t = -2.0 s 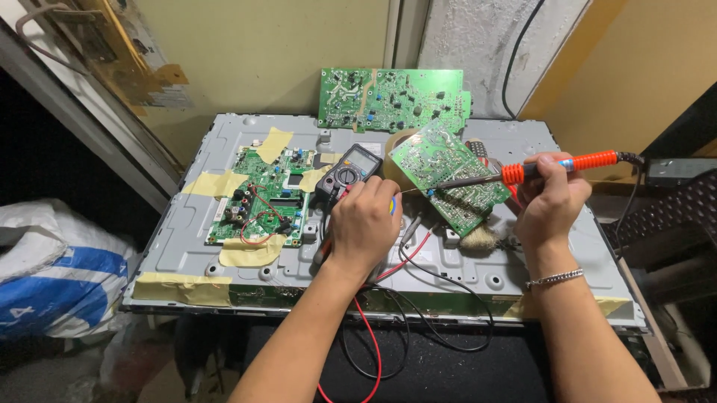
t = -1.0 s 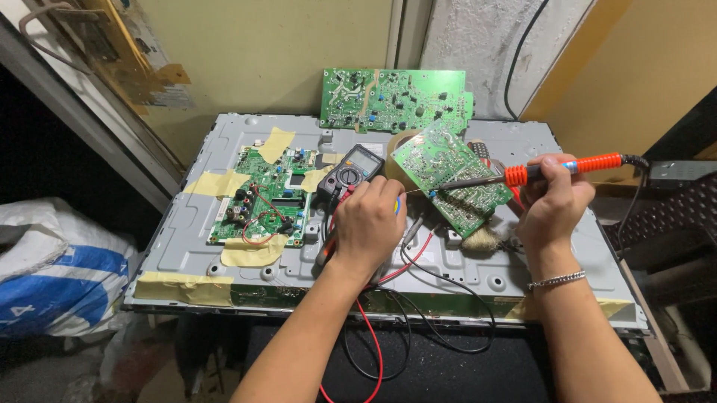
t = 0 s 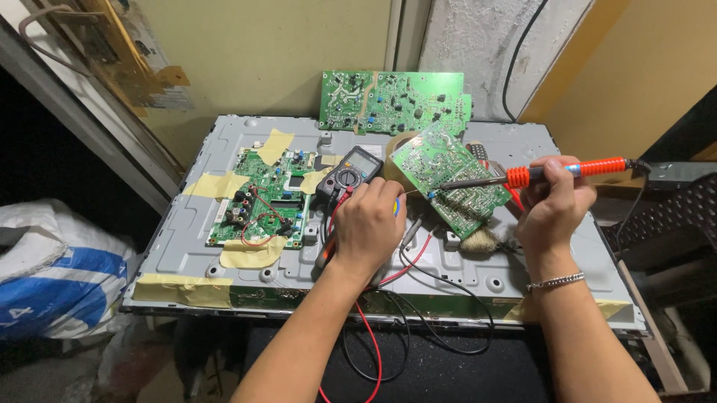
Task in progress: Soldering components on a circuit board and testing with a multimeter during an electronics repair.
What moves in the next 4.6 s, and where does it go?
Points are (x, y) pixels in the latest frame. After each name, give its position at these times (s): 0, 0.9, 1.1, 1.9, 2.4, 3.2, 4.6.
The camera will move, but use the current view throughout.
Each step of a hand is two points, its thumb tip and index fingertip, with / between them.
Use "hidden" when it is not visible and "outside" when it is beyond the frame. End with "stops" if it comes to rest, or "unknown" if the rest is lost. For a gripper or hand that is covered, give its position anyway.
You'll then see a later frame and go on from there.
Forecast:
orange soldering iron: (534, 175) (514, 158) (504, 163) (492, 154) (462, 161) (467, 157) (503, 153)
small green circuit board: (449, 180) (450, 181) (448, 178) (441, 175) (428, 166) (436, 164) (452, 168)
blue and yellow solder spool: (395, 207) (362, 196) (367, 198) (370, 199) (379, 215) (378, 226) hidden
left hand: (402, 197)/(398, 195) (381, 192)/(374, 178) (383, 198)/(376, 182) (386, 202)/(375, 185) (404, 204)/(396, 186) (429, 185)/(431, 189) (456, 195)/(455, 187)
right hand: (552, 167)/(541, 174) (495, 172)/(504, 149) (480, 179)/(494, 150) (450, 192)/(484, 142) (432, 217)/(455, 151) (439, 223)/(457, 147) (465, 197)/(496, 141)

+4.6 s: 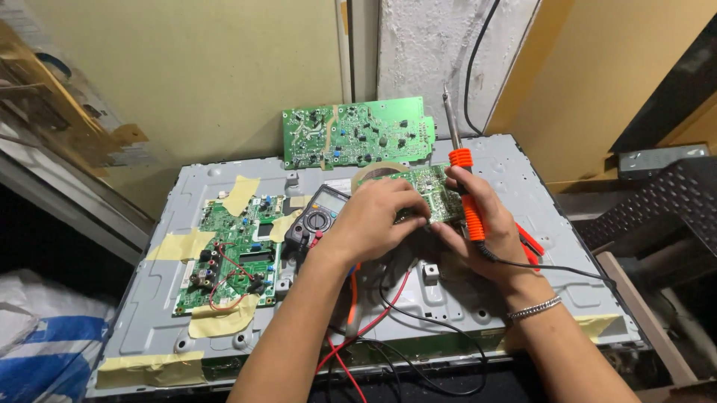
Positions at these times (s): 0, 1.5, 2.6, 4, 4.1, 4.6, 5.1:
left hand: (426, 224)/(423, 215) (427, 221)/(415, 219) (423, 217)/(412, 217) (421, 216)/(410, 217) (420, 215)/(409, 217) (420, 216)/(410, 217) (408, 219)/(415, 197)

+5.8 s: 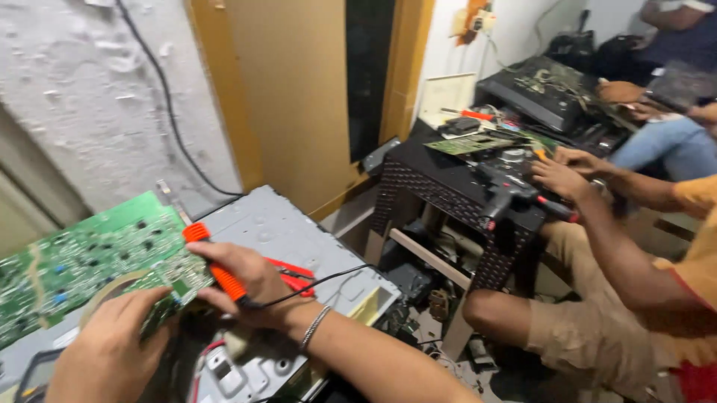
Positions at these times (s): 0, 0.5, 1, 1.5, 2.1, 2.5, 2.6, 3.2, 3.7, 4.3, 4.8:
orange soldering iron: (208, 249) (249, 227) (256, 220) (276, 229) (284, 242) (277, 246) stops
small green circuit board: (157, 291) (165, 287) (164, 271) (165, 273) (168, 272) stops
left hand: (173, 321)/(165, 290) (166, 332)/(176, 297) (148, 312)/(154, 273) (168, 304)/(168, 273) (174, 303)/(172, 277) (176, 308)/(175, 279) stops
right hand: (201, 291)/(192, 248) (241, 235)/(234, 221) (254, 229)/(250, 211) (278, 218)/(270, 218) (294, 224)/(293, 240) (287, 226)/(284, 241) (286, 227)/(284, 243) stops

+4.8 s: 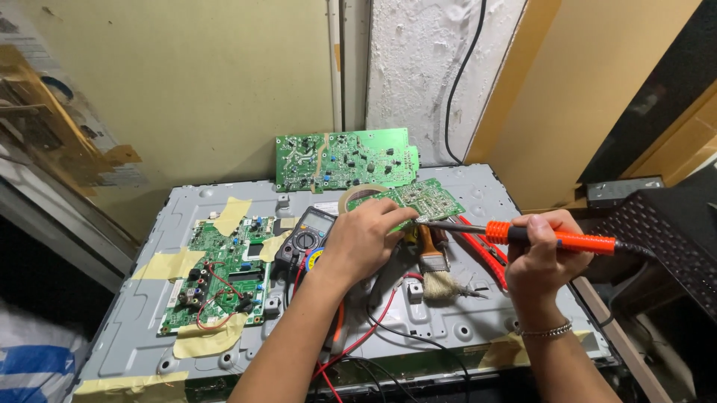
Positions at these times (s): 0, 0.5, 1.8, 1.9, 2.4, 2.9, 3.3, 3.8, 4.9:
orange soldering iron: (515, 234) (520, 234) (481, 197) (478, 197) (479, 197) (476, 194) (473, 194) (465, 194) (458, 195)
left hand: (398, 237)/(413, 215) (398, 236)/(413, 215) (400, 235)/(414, 218) (399, 235)/(414, 217) (396, 237)/(409, 216) (396, 239)/(406, 219) (408, 233)/(406, 231) (406, 234)/(404, 232) (405, 233)/(396, 231)
right hand: (540, 220)/(526, 237) (543, 220)/(530, 239) (459, 210)/(473, 183) (457, 211)/(470, 184) (458, 216)/(470, 186) (447, 223)/(470, 178) (443, 231)/(469, 178) (437, 230)/(460, 180) (433, 235)/(453, 183)

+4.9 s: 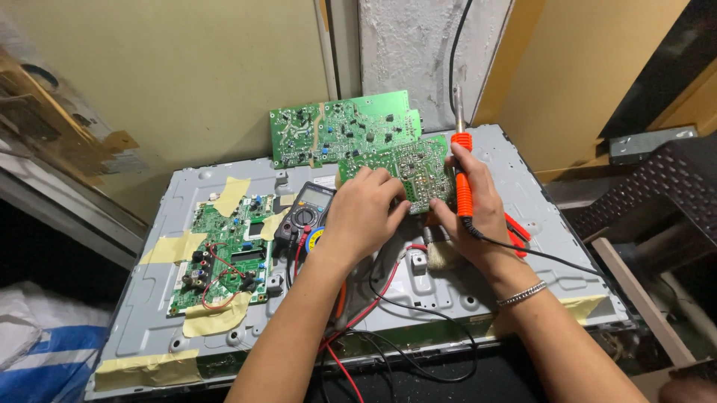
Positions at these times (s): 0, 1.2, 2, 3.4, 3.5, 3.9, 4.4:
orange soldering iron: (462, 158) (477, 162) stops
small green circuit board: (397, 177) (400, 198) stops
blue and yellow solder spool: (316, 240) (316, 240) (327, 248) stops
left hand: (406, 202)/(398, 201) (361, 230)/(348, 214) (343, 246)/(330, 236) stops
right hand: (436, 202)/(455, 145) (452, 192)/(473, 144) (456, 185)/(478, 142) stops

